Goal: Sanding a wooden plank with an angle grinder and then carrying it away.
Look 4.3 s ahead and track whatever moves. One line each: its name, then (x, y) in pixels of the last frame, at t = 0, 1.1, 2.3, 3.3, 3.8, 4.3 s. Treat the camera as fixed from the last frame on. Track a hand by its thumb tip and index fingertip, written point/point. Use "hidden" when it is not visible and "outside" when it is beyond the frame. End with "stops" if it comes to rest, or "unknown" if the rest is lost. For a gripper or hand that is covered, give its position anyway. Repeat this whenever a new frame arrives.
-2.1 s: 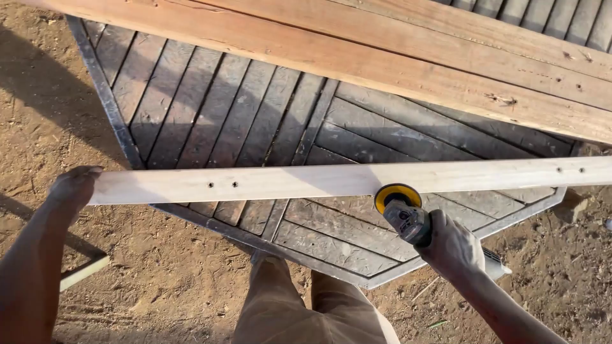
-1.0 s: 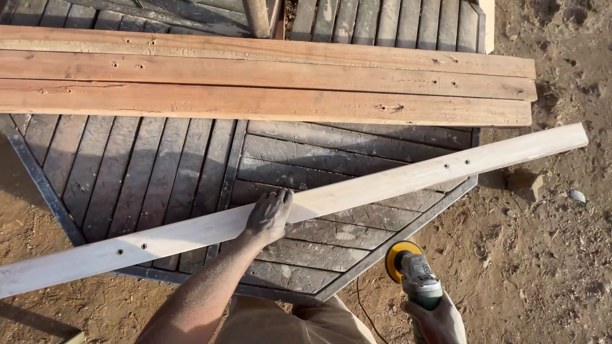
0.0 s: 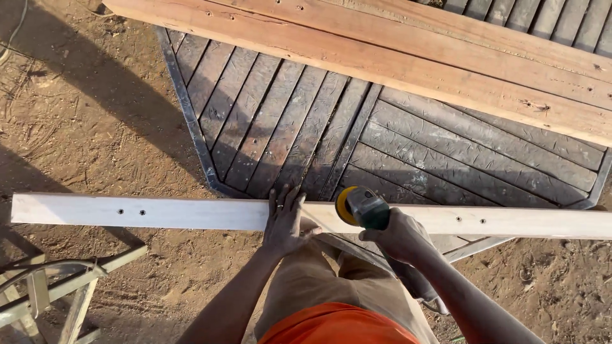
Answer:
pale wooden plank: (304, 217) (315, 214) (352, 192) (351, 192) (342, 194) (342, 192)
green angle grinder with yellow disc: (382, 229) outside (603, 224) (436, 206) outside outside
left hand: (324, 231)/(305, 195) (318, 226)/(309, 192) (325, 198)/(317, 169) (322, 198)/(309, 162) (323, 197)/(301, 163) (333, 197)/(307, 165)
right hand: (355, 237)/(382, 223) outside (571, 226)/(577, 227) (406, 210)/(431, 198) outside outside

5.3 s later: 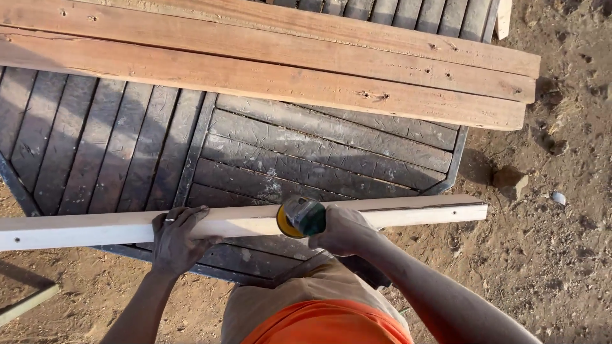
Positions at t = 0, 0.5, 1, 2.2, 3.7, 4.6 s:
pale wooden plank: (196, 224) (172, 227) (184, 228) (186, 218) (140, 196) (174, 195)
green angle grinder with yellow disc: (325, 229) (539, 236) (397, 236) (514, 262) (184, 196) (543, 204)
left hand: (220, 240)/(209, 210) (221, 242)/(210, 213) (222, 243)/(208, 214) (228, 229)/(204, 202) (74, 180)/(40, 175) (146, 176)/(117, 172)
right hand: (299, 250)/(325, 230) (514, 239)/(531, 236) (380, 247)/(395, 228) (485, 258)/(497, 259) (150, 210)/(186, 195) (526, 213)/(541, 204)

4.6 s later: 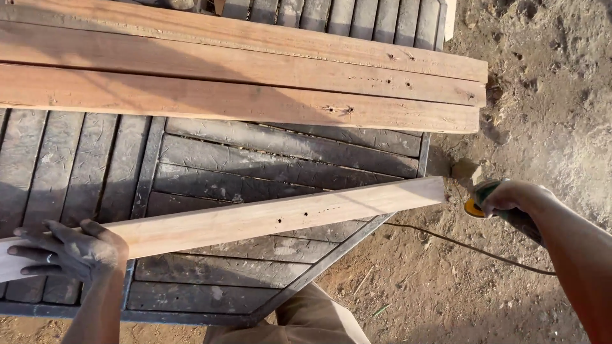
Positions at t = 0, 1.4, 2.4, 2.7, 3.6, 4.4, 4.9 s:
pale wooden plank: (124, 240) (124, 241) (127, 235) (143, 222) (122, 255) (138, 254) (144, 244)
green angle grinder with yellow disc: (502, 206) (504, 244) (419, 265) (343, 289) (205, 298) (194, 274) (405, 295)
left hand: (85, 223)/(46, 224) (201, 246)/(178, 210) (188, 229)/(184, 216) (183, 228)/(168, 206) (24, 237)/(5, 222) (3, 220)/(7, 216) (4, 221)/(9, 212)
right hand: (488, 217)/(499, 205) (481, 245)/(500, 246) (391, 261)/(404, 263) (312, 286)/(327, 282) (169, 309)/(196, 286) (157, 292)/(199, 269) (382, 299)/(397, 292)

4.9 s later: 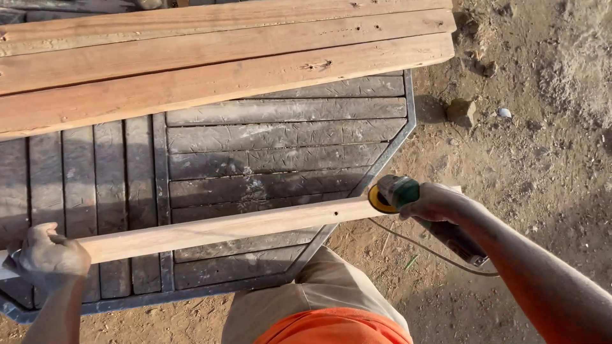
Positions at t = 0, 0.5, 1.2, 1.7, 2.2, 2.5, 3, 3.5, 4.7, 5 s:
pale wooden plank: (177, 236) (172, 236) (130, 215) (133, 217) (132, 213) (124, 215) (112, 220) (135, 214) (137, 209) (130, 214)
green angle grinder with yellow disc: (421, 210) (528, 223) (480, 231) (445, 249) (259, 213) (173, 199) (250, 200) (439, 175) (471, 221) (467, 221)
left hand: (53, 236)/(54, 229) (89, 224)/(83, 220) (186, 219)/(162, 190) (153, 213)/(119, 189) (126, 224)/(72, 202) (119, 227)/(69, 204) (125, 224)/(68, 207) (147, 219)/(63, 206) (246, 207)/(214, 185) (241, 213)/(225, 184)
right hand: (401, 218)/(413, 211) (509, 227)/(523, 226) (458, 231)/(470, 230) (421, 251)/(436, 254) (229, 230)/(255, 206) (140, 222)/(173, 196) (226, 218)/(248, 195) (421, 181)/(429, 176) (458, 215)/(467, 224) (450, 219)/(472, 222)

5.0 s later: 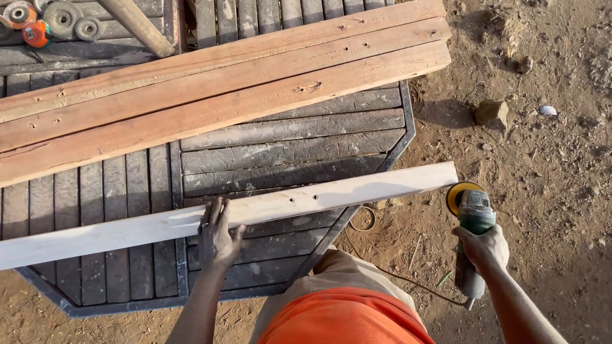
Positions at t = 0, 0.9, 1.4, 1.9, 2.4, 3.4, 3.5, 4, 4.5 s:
pale wooden plank: (143, 228) (141, 234) (141, 233) (141, 234) (143, 231) (150, 231) (150, 230) (156, 228) (139, 231)
green angle grinder with yellow disc: (473, 234) (313, 244) (438, 212) (331, 219) (472, 189) (451, 204) (431, 199) (475, 201) (314, 222)
left hand: (240, 227)/(226, 201) (242, 222)/(235, 194) (258, 217)/(240, 198) (258, 220)/(238, 196) (248, 221)/(238, 197) (247, 224)/(233, 203) (249, 223)/(233, 201) (254, 220)/(235, 197) (233, 233)/(228, 207)
right hand: (453, 232)/(480, 235) (307, 262)/(324, 239) (416, 214)/(442, 214) (324, 234)/(343, 213) (449, 188)/(468, 194) (430, 206)/(456, 200) (416, 210)/(438, 199) (451, 197)/(472, 198) (308, 240)/(327, 220)

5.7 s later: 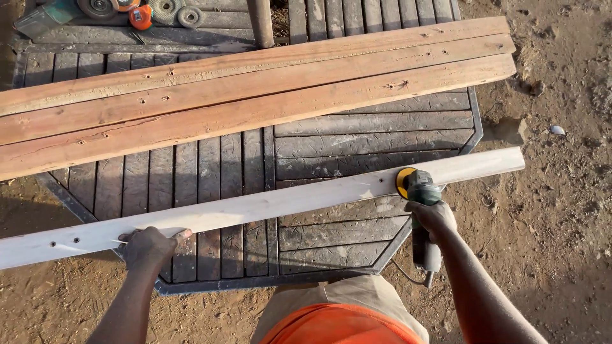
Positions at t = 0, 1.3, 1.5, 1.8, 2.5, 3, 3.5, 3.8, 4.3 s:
pale wooden plank: (234, 210) (239, 207) (236, 211) (239, 211) (263, 204) (269, 201) stops
green angle grinder with yellow disc: (425, 210) (427, 203) (489, 189) (421, 214) (478, 214) (527, 185) (506, 194) (519, 195) (540, 187)
left hand: (181, 234)/(158, 243) (193, 222)/(145, 232) (177, 261)/(195, 232) (206, 239)/(204, 201) (325, 202)/(346, 172) (358, 207)/(355, 172) (361, 209)/(355, 172) (357, 209)/(350, 172) (353, 207)/(349, 172)
right hand: (400, 209)/(419, 212) (413, 206)/(418, 202) (472, 186)/(479, 185) (409, 224)/(418, 217) (464, 215)/(467, 212) (506, 182)/(511, 184) (493, 193)/(494, 192) (503, 194)/(503, 194) (521, 183)/(523, 185)

